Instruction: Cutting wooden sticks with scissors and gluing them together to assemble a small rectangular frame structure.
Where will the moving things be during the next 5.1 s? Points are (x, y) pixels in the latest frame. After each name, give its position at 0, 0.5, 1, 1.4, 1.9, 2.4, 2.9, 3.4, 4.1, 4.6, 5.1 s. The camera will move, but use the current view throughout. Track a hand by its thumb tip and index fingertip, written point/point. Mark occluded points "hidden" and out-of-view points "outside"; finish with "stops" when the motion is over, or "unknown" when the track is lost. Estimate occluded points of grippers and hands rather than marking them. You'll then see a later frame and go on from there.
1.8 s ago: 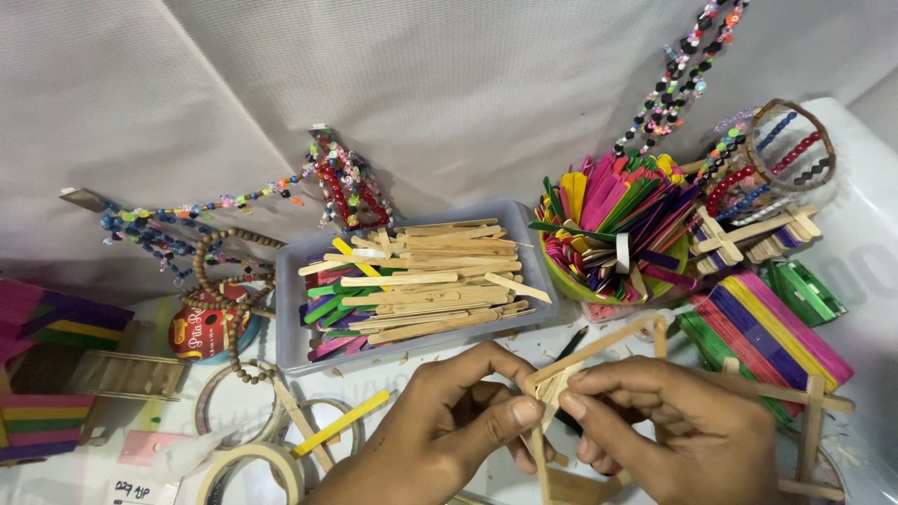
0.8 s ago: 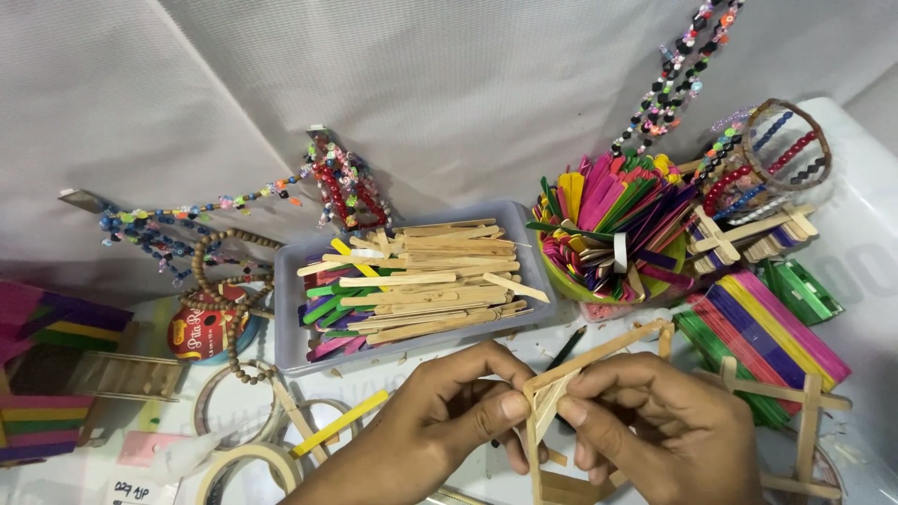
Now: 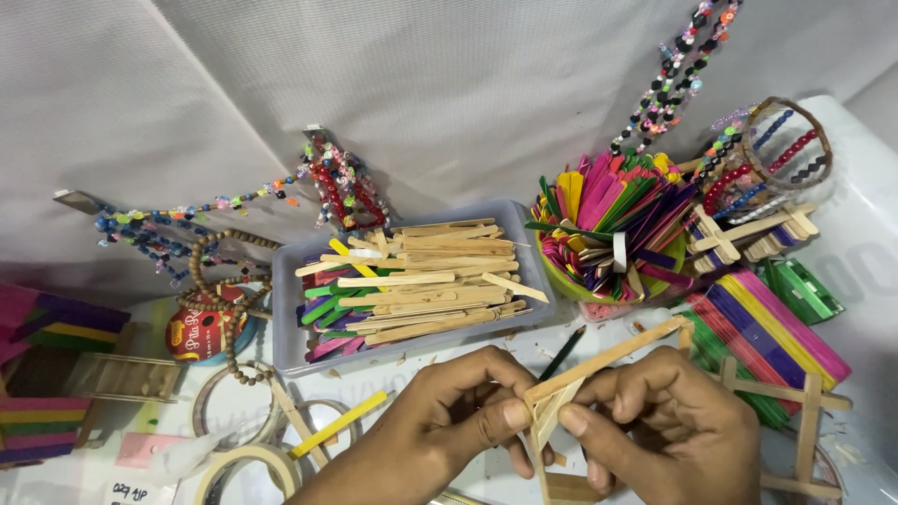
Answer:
wooden stick frame: (603, 403) (581, 386) (580, 389) (584, 383) (596, 381) (603, 376) (602, 375) (603, 375) (608, 373) (610, 381) (595, 367)
short cut wooden stick piece: (556, 408) (584, 425) (562, 419) (562, 401) (559, 401) (558, 400) (559, 398) (560, 398) (560, 398) (559, 401) (579, 424)
left hand: (528, 409)/(534, 416) (504, 381)/(508, 386) (505, 385)/(508, 387) (509, 384)/(516, 392) (522, 402)/(530, 407) (529, 401)/(535, 408) (532, 402)/(539, 407) (530, 402)/(540, 408) (528, 402)/(539, 410) (530, 401)/(543, 406) (511, 386)/(524, 390)
right hand: (569, 411)/(624, 424) (589, 428)/(607, 389) (590, 449)/(590, 428) (572, 411)/(570, 388) (569, 413)/(558, 416) (571, 408)/(560, 411) (568, 405)/(568, 421) (574, 403)/(570, 408) (572, 408)/(569, 402) (570, 412)/(570, 400) (602, 439)/(589, 389)

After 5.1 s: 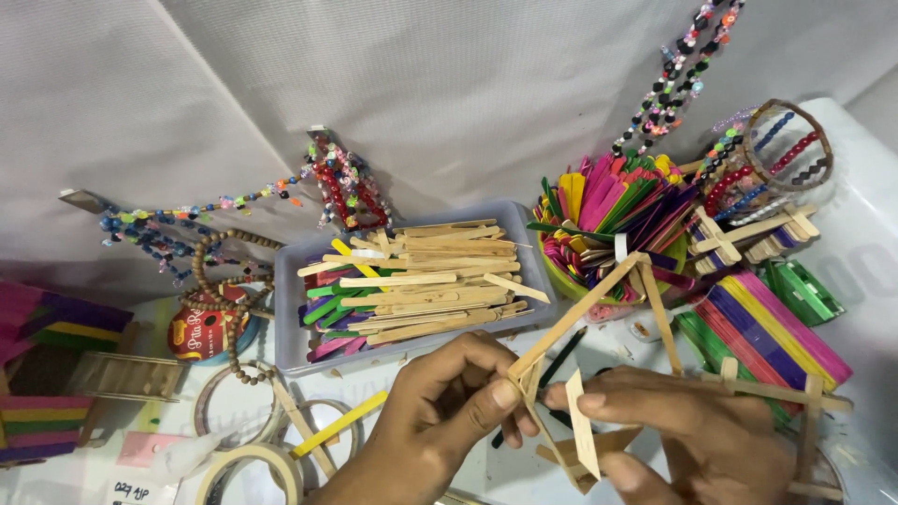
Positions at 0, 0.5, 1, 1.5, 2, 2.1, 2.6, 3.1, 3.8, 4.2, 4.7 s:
wooden stick frame: (596, 366) (606, 368) (611, 379) (604, 369) (619, 369) (619, 369) (615, 365) (614, 368) (615, 367) (616, 371) (612, 388)
short cut wooden stick piece: (581, 424) (561, 410) (565, 413) (556, 413) (554, 393) (554, 393) (548, 396) (546, 397) (544, 402) (538, 400) (535, 405)
left hand: (512, 385)/(525, 389) (533, 409)/(545, 411) (532, 407)/(540, 414) (537, 424)/(541, 413) (539, 411)/(555, 383) (537, 419)/(553, 385) (538, 421)/(552, 390) (538, 422)/(545, 396) (539, 428)/(549, 387) (537, 422)/(548, 400) (529, 413)/(539, 408)
right hand: (603, 438)/(591, 388) (577, 407)/(567, 387) (579, 417)/(571, 411) (568, 415)/(560, 409) (562, 403)/(560, 390) (563, 403)/(559, 390) (562, 408)/(556, 389) (556, 409)/(555, 390) (557, 410)/(556, 398) (551, 408)/(551, 397) (547, 406)/(542, 389)

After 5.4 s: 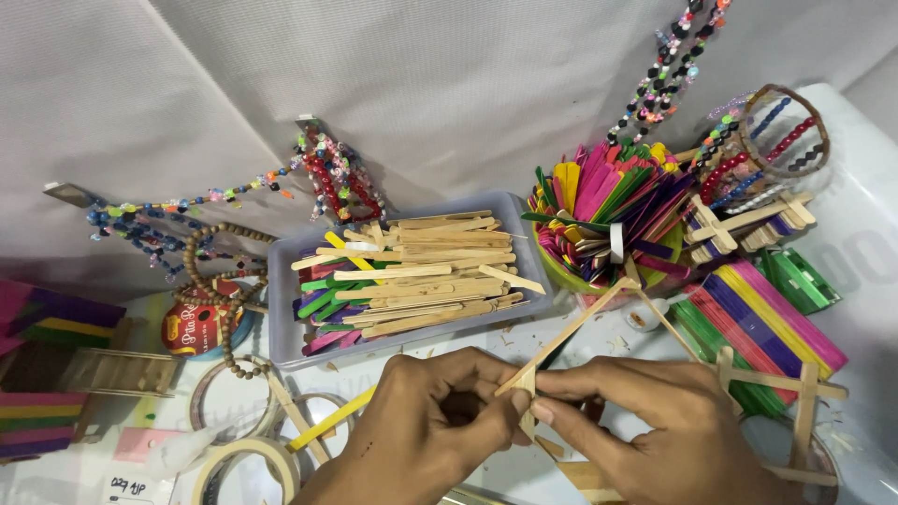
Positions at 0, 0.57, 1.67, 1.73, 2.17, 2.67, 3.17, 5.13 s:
wooden stick frame: (608, 383) (613, 387) (572, 412) (572, 411) (552, 414) (544, 424) (551, 425) (523, 391)
white glue bottle with thin nozzle: (644, 314) (644, 314) (644, 314) (644, 314) (644, 314) (638, 316) (719, 325) hidden
left hand: (524, 396)/(532, 398) (519, 416)/(534, 393) (518, 422)/(512, 422) (516, 420)/(509, 425) (476, 419)/(496, 424) (483, 439)/(498, 436) (486, 437)/(497, 433) (490, 410)/(501, 417)
right hand: (537, 401)/(538, 382) (544, 418)/(549, 396) unknown

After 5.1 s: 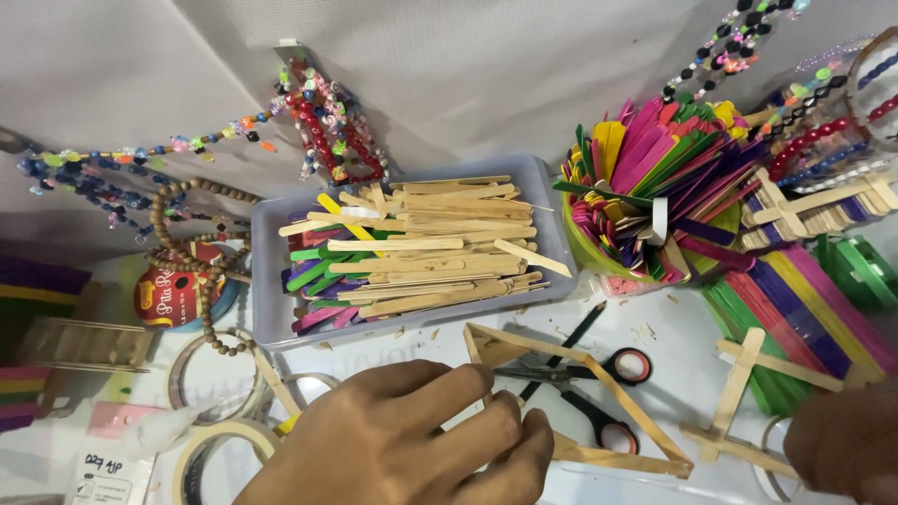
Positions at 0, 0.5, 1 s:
wooden stick frame: (568, 401) (566, 400) (556, 382)
left hand: (526, 422)/(539, 431) (531, 421)/(540, 429) (507, 408)/(514, 406)

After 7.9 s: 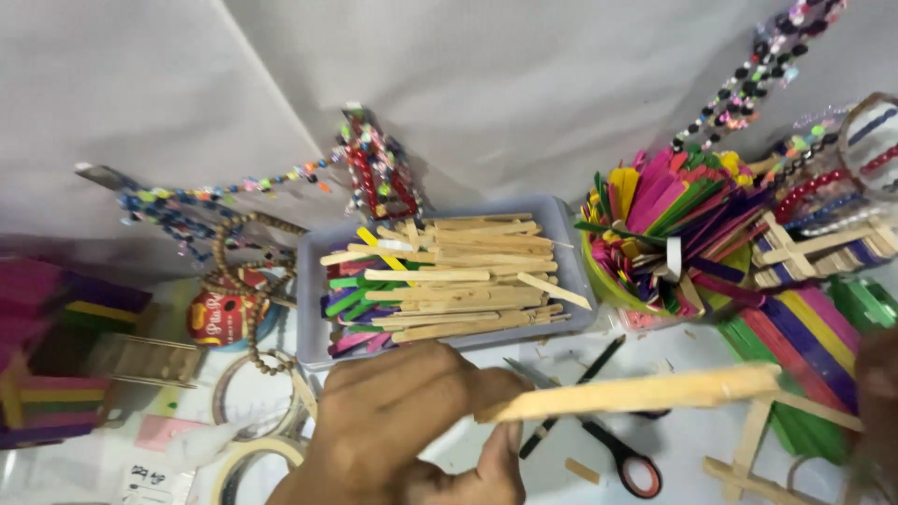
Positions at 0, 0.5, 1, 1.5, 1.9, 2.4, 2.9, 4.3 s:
wooden stick frame: (631, 393) (658, 389) (648, 376) (656, 376) (649, 399) (627, 440) (586, 454) (559, 465)
white glue bottle with thin nozzle: hidden (844, 379) (844, 343) (845, 306) (783, 302) (701, 328) (781, 397) (838, 416)
left hand: (514, 410)/(525, 390) (502, 384)/(502, 380) (507, 389)/(527, 335) (527, 411)/(524, 304) (516, 440)/(571, 422) outside/(564, 502) outside (543, 482)/(526, 442)

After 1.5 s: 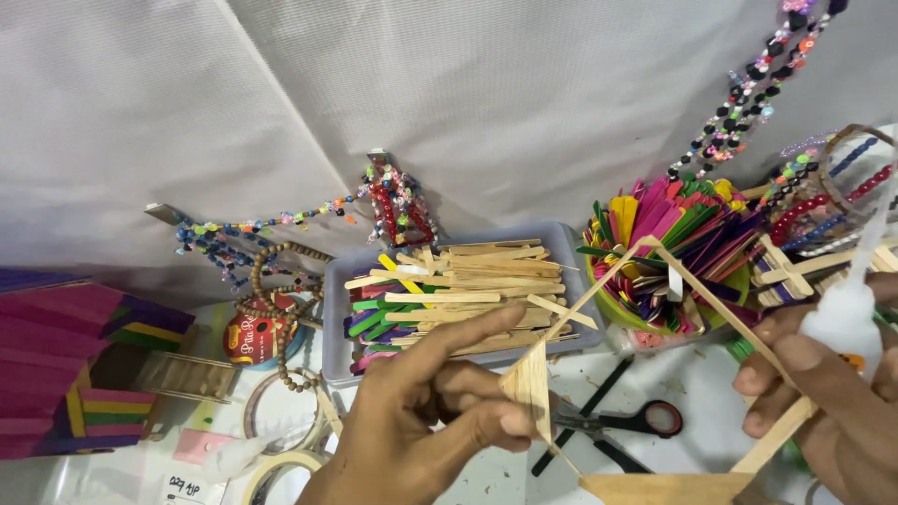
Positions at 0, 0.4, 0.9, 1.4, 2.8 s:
wooden stick frame: (657, 390) (643, 407) (624, 447) (581, 455) (557, 466)
white glue bottle with thin nozzle: (846, 323) (776, 318) (701, 344) (767, 405) (857, 436)
left hand: (526, 415)/(524, 319) (514, 438)/(559, 419) outside/(554, 489) outside/(555, 504) (542, 481)/(527, 446)
right hand: (788, 339)/(773, 317) (744, 346)/(773, 295) (683, 364)/(685, 321) (733, 437)/(718, 392) (820, 475)/(816, 453)

